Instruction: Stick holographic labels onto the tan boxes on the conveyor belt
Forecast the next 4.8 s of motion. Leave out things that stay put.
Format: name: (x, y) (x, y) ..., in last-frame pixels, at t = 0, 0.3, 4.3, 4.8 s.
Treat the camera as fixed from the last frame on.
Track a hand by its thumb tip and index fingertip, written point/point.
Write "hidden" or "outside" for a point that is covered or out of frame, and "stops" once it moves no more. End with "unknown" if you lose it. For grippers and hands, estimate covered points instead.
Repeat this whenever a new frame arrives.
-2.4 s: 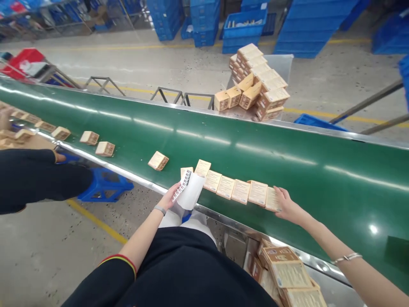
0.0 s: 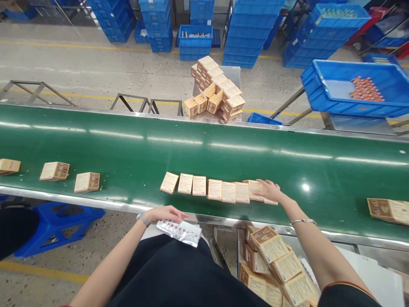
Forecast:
holographic label sheet: (180, 231) (211, 236) (139, 235) (143, 234)
tan box: (270, 194) (275, 196) hidden (184, 196)
tan box: (256, 190) (261, 194) (174, 193) (174, 193)
left hand: (182, 225)/(178, 225) (214, 231)/(211, 230) (140, 230)/(139, 233) (140, 230)/(142, 229)

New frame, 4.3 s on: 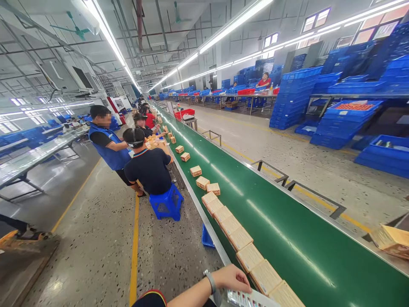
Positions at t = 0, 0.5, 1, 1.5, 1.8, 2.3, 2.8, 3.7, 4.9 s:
holographic label sheet: (251, 299) outside outside outside outside outside outside outside hidden
left hand: (258, 297)/(247, 295) (266, 302)/(262, 300) outside outside outside outside outside outside outside

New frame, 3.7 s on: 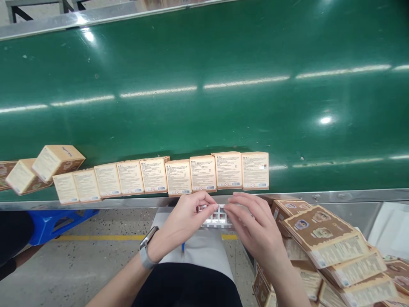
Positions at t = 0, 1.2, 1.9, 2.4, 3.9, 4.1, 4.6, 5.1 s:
holographic label sheet: (217, 218) (230, 228) (207, 225) (247, 234) (214, 243) (190, 262) (123, 268) (116, 240)
tan box: (229, 170) (257, 166) (382, 165) stops
tan box: (203, 173) (203, 173) (203, 173) (203, 173) (305, 164) (309, 164) (311, 163) hidden
tan box: (178, 177) (178, 177) (178, 177) (178, 177) (178, 177) (178, 177) (290, 168) (370, 152)
left hand: (216, 206)/(214, 214) (212, 216)/(214, 223) (210, 213)/(210, 218) (225, 212)/(222, 217) (193, 217)/(194, 226) (179, 232)/(174, 240) (109, 237)/(112, 249) (94, 222)/(107, 228)
right hand: (232, 210)/(225, 211) (269, 164)/(286, 156) (220, 213)/(212, 215) (401, 189)/(381, 190) (303, 158)/(315, 165) (306, 163)/(318, 160) (279, 184)/(280, 146) (169, 170)/(182, 125)

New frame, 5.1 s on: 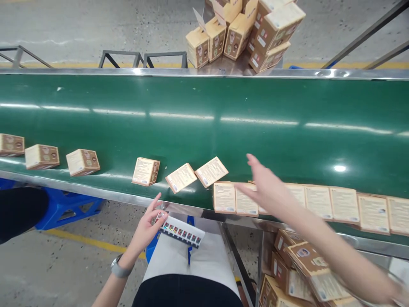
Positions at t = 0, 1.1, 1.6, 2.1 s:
holographic label sheet: (181, 231) (200, 223) (205, 217) (211, 210)
tan box: (374, 213) (374, 213) outside outside
tan box: (345, 206) (345, 206) (345, 206) outside
tan box: (224, 197) (257, 194) (263, 199) (263, 199)
tan box: (212, 171) (220, 195) stops
tan box: (181, 178) (196, 189) (260, 193) (260, 193)
tan box: (146, 171) (146, 171) (146, 171) (209, 184)
left hand: (169, 211)/(169, 220) (193, 211)/(192, 216) unknown
right hand: (236, 184)/(250, 153) (231, 211)/(223, 179) outside outside/(392, 202)

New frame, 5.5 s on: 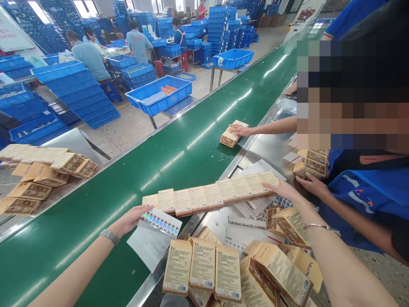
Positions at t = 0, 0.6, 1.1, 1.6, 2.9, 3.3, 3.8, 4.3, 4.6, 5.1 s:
holographic label sheet: (154, 235) (163, 234) (158, 246) (143, 257) (85, 250) hidden hidden outside outside outside
tan box: (270, 182) (277, 179) (283, 187) (275, 191) hidden hidden hidden hidden hidden hidden
tan box: (256, 184) (265, 184) (267, 191) (261, 194) hidden hidden hidden hidden hidden hidden
tan box: (242, 188) (251, 187) (254, 194) (248, 196) hidden hidden hidden hidden hidden hidden
tan box: (227, 191) (237, 190) (240, 197) (235, 198) hidden hidden hidden hidden hidden hidden
tan box: (213, 195) (223, 194) (229, 197) (229, 197) hidden hidden hidden hidden hidden hidden
tan box: (197, 199) (209, 197) (215, 201) (215, 201) hidden hidden hidden hidden hidden hidden
tan box: (182, 201) (194, 200) (201, 204) (204, 204) hidden hidden hidden hidden hidden hidden
tan box: (166, 200) (178, 201) (181, 208) (179, 208) hidden hidden hidden hidden hidden hidden
tan box: (150, 203) (161, 201) (164, 211) (159, 218) hidden hidden hidden hidden hidden hidden
tan box: outside outside outside outside outside (83, 299) outside outside stops
left hand: (158, 208)/(155, 210) (168, 204)/(167, 205) (165, 208)/(168, 209) (139, 215)/(145, 216) (50, 226)/(46, 231) unknown
right hand: (261, 184)/(264, 183) (261, 178)/(278, 175) (262, 194)/(267, 188) (203, 225)/(185, 195) unknown

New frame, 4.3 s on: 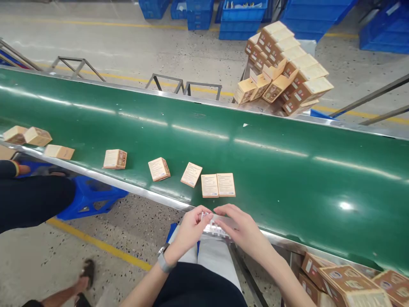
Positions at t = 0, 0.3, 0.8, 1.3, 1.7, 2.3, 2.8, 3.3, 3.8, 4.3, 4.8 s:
holographic label sheet: (215, 228) (232, 220) (247, 221) (257, 219) (271, 228) (276, 232) (276, 240) (263, 240) (247, 222) (268, 229) (274, 230)
tan box: (226, 184) (226, 184) (226, 184) (226, 184) (270, 192) (281, 191) (295, 194) stops
tan box: (210, 185) (210, 185) (210, 185) (210, 185) (210, 185) (210, 185) (210, 185) (254, 191) (257, 194) (257, 194) (276, 198)
left hand: (215, 215)/(212, 220) (229, 213)/(229, 222) (235, 209)/(235, 217) (247, 211)/(248, 220) (256, 217)/(259, 224) (262, 220)/(266, 228) (260, 225)/(262, 233) (249, 222)/(248, 232) (242, 214)/(243, 223) (257, 220)/(255, 223) (263, 225)/(263, 227)
right hand: (220, 217)/(216, 213) (238, 215)/(233, 211) (251, 205)/(249, 207) (262, 211)/(259, 212) (276, 194)/(275, 197) (283, 194)/(284, 196) (297, 199)/(295, 193) (252, 200)/(259, 178) (247, 211)/(243, 212) (272, 209)/(271, 210) (284, 198)/(282, 201)

